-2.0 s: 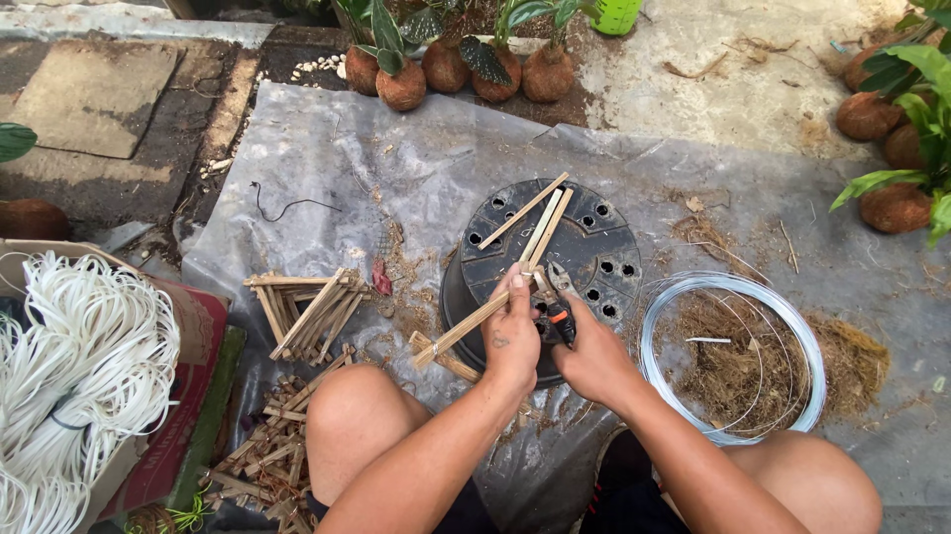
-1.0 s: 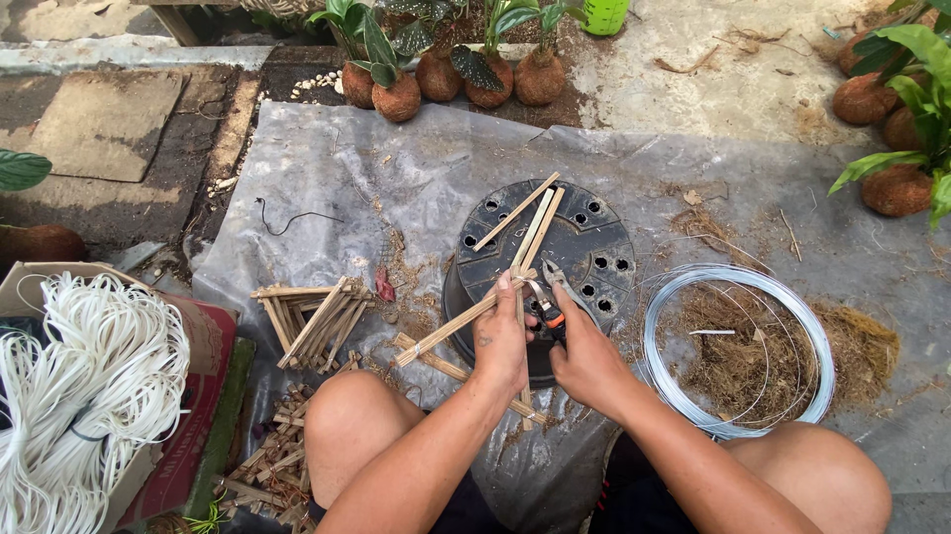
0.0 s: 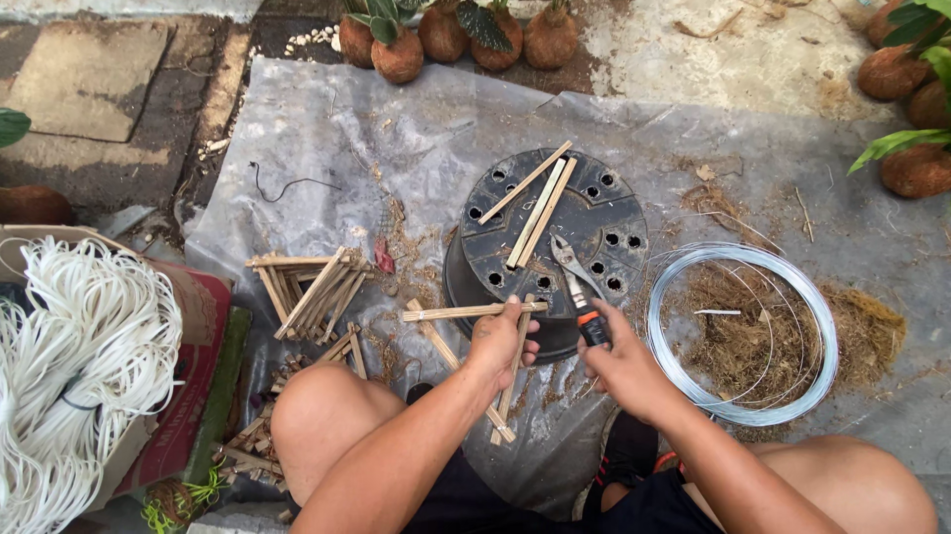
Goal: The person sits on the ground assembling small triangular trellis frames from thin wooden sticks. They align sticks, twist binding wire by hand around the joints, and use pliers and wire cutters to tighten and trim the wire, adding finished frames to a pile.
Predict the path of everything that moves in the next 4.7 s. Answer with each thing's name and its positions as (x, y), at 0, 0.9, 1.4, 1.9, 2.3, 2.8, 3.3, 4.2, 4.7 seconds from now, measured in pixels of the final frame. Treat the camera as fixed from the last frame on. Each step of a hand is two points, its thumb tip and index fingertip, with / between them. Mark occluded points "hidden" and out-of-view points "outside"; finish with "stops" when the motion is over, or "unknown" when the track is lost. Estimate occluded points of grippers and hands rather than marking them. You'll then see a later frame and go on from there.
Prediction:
triangular wooden stick frame: (478, 349) (488, 354) (485, 354) (484, 352) (486, 344) (494, 302) (236, 187) (317, 280) (318, 289)
orange and black wire cutters: (585, 311) (583, 318) (567, 329) (560, 329) (582, 301) (618, 232) (625, 230) stops
left hand: (514, 296)/(530, 313) (522, 302)/(542, 318) (518, 302)/(538, 319) (518, 304)/(538, 319) (536, 300)/(555, 322) (557, 340)/(535, 303) (345, 237)/(316, 205) (336, 305)/(333, 292) (336, 303)/(328, 283)
right hand: (583, 348)/(596, 306) (580, 362)/(600, 299) (579, 376)/(579, 312) (572, 373)/(579, 310) (587, 346)/(602, 290) (606, 263)/(633, 223) (644, 247)/(657, 221) (638, 283)/(646, 249) (613, 283)/(622, 248)

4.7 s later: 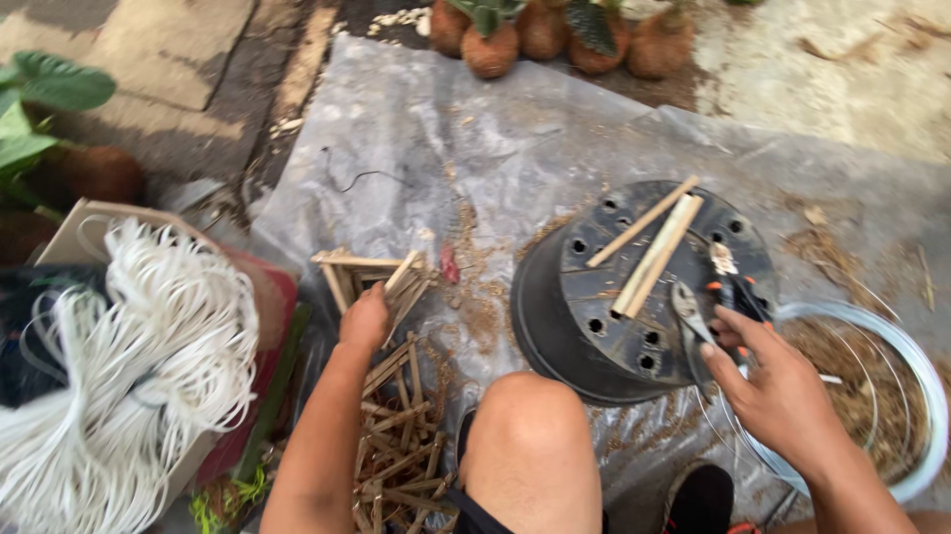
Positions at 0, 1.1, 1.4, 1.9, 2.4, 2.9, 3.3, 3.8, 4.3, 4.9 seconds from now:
thin wooden stick: (642, 223) (633, 225) (742, 312) (717, 374) (708, 367) (702, 364) (699, 371) (696, 374) (699, 375) (687, 373)
thin wooden stick: (652, 254) (613, 264) (750, 352) (722, 397) (772, 410) (742, 417) (732, 434) (721, 437) (730, 444) (740, 443)
left hand: (386, 301)/(381, 279) (609, 245)/(602, 240) (674, 316)/(683, 309) (662, 380)/(662, 377) (673, 379)/(677, 363) (675, 353)/(676, 339) (677, 356)/(675, 344) (678, 357)/(669, 350) (667, 365)/(661, 357) (655, 359)/(644, 358)
right hand: (706, 350)/(721, 310) (826, 324)/(843, 279) (730, 306)/(701, 283) (710, 338)/(694, 334) (724, 339)/(699, 338) (700, 368)/(678, 360) (687, 370)/(668, 353) (680, 374)/(663, 353) (678, 381)/(658, 362) (793, 353)/(781, 336)

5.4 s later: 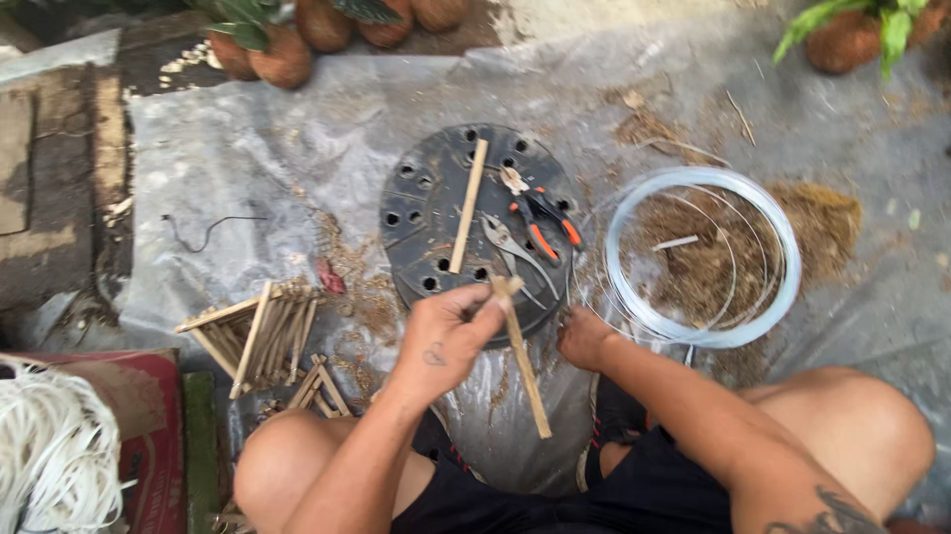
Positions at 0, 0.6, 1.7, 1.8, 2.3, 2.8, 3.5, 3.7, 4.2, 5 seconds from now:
thin wooden stick: (478, 304) (423, 296) (445, 335) (445, 335) (433, 353) (443, 354) (447, 353) (448, 355) (465, 379) (438, 369)
thin wooden stick: (522, 356) (490, 344) (511, 385) (510, 384) (512, 381) (520, 385) (520, 383) (519, 390) (522, 440) (499, 395)
thin silver binding wire: (572, 304) (545, 283) (512, 306) (512, 306) (514, 312) (515, 315) (516, 315) (521, 322) (529, 345) (519, 337)
left hand: (506, 307)/(511, 301) (468, 279)/(468, 284) (493, 311)/(498, 317) (495, 310)/(499, 315) (502, 321)/(497, 323) (507, 318)/(507, 324) (505, 317)/(504, 320) (508, 323)/(507, 323) (531, 362)/(529, 371) (509, 341)/(499, 349)
right hand: (569, 349)/(569, 346) (569, 309)/(546, 284) (544, 322)/(518, 311) (545, 324)/(522, 313) (528, 318)/(527, 333) (523, 319)/(530, 338) (522, 320)/(533, 339) (533, 327)/(547, 342) (530, 336)/(530, 340) (527, 350)/(544, 349)

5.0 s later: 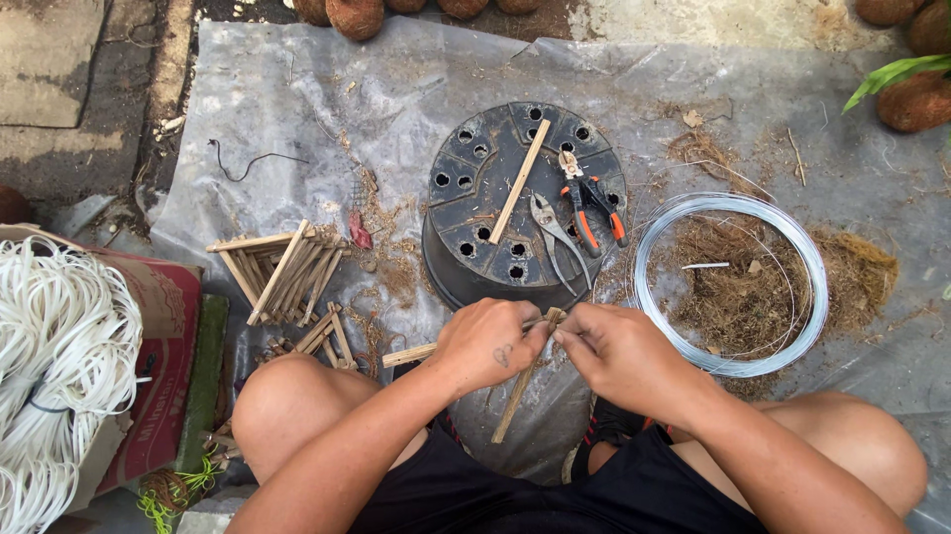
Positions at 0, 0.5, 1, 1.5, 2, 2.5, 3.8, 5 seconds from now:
thin wooden stick: (468, 343) (478, 353) (486, 360) (492, 362) (501, 393) (474, 381) (502, 417) (480, 366)
thin wooden stick: (523, 378) (532, 406) (532, 426) (536, 426) (535, 456) (522, 442) (533, 475) (530, 410)
thin silver binding wire: (553, 326) (556, 334) (552, 340) (556, 345) (555, 375) (540, 365) (549, 396) (557, 335)
left hand: (544, 328)/(529, 335) (546, 335)/(541, 349) (543, 339)/(537, 360) (541, 335)/(533, 360) (559, 396)/(545, 410) (542, 368)/(524, 380) (551, 415)/(541, 433) (541, 339)/(541, 353)
right hand: (560, 340)/(576, 342) (573, 348)/(555, 336) (580, 366)/(558, 346) (575, 358)/(565, 349) (544, 361)/(546, 361) (566, 376)/(556, 366) (551, 367)/(543, 365) (582, 343)/(574, 332)

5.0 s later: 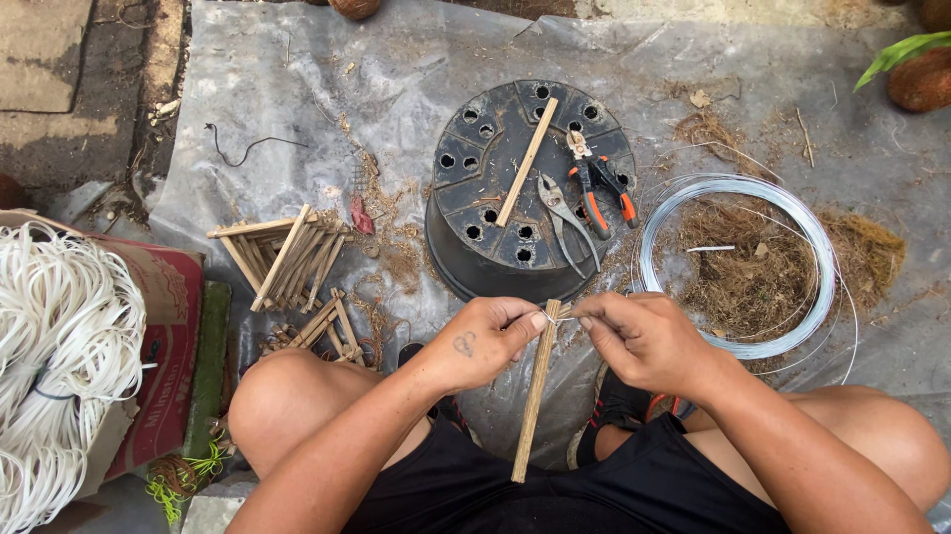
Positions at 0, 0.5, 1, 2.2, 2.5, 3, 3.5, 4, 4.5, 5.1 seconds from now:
orange and black wire cutters: (594, 177) (594, 177) (594, 177) (588, 174) (597, 147) (567, 303) (556, 266) (547, 265) (540, 263) (552, 248)
thin wooden stick: (484, 349) (464, 335) (471, 334) (478, 341) (463, 321) (429, 272) (448, 278) stops
thin wooden stick: (535, 392) hidden hidden (509, 371) (501, 338) (488, 285) (504, 307) stops
thin silver binding wire: (562, 317) (552, 304) (550, 299) (572, 319) (553, 292) (516, 219) (522, 233) (521, 235) (517, 236) (511, 238)
left hand: (545, 321)/(546, 335) (534, 308)/(522, 312) (542, 308)/(525, 304) (548, 321)/(539, 326) (529, 294)/(521, 298) (493, 228)/(491, 231) (507, 243)/(505, 250) stops
right hand: (587, 325)/(579, 314) (572, 309)/(570, 303) (553, 300)/(560, 316) (578, 212)/(613, 172) (586, 164)/(599, 162) (575, 342)/(544, 301) (565, 304)/(572, 224) (567, 297)/(570, 221) (572, 299)/(565, 226) (568, 286)/(563, 248)

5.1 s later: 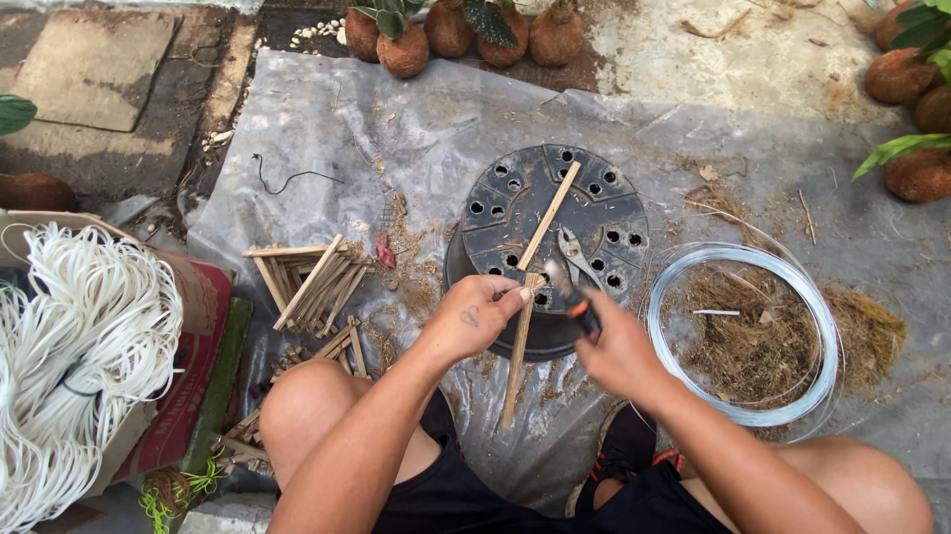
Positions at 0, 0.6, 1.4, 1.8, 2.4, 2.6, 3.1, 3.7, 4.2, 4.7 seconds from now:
orange and black wire cutters: (575, 301) (629, 230) (645, 241) stops
gray metal pliers: (576, 257) (576, 257) (577, 261) (620, 252) (589, 355) (593, 369) (595, 375) (591, 371) (591, 367) (590, 355)
thin wooden stick: (470, 322) (459, 332) (454, 324) (438, 311) (462, 293) (476, 295) (496, 300) (494, 300) (493, 299) (480, 301)
thin wooden stick: (519, 353) (511, 341) (502, 329) (501, 285) (525, 275) (532, 284) (540, 295) (539, 293) stops
thin silver binding wire: (532, 288) (530, 292) (521, 287) (508, 274) (528, 278) (535, 289) stops
left hand: (525, 292)/(522, 299) (526, 297)/(520, 291) (517, 292)/(512, 294) (504, 281)/(501, 271) (517, 283)/(520, 258) (523, 287)/(529, 263) (531, 297)/(539, 274) stops
right hand: (582, 339)/(579, 302) (612, 255)/(643, 224) (586, 301)/(607, 270) (605, 305)/(600, 294) (598, 377)/(529, 351) (593, 403)/(518, 367) (591, 419)/(509, 373) (592, 421)/(509, 373) (570, 375)/(515, 379) (574, 370)/(538, 392)

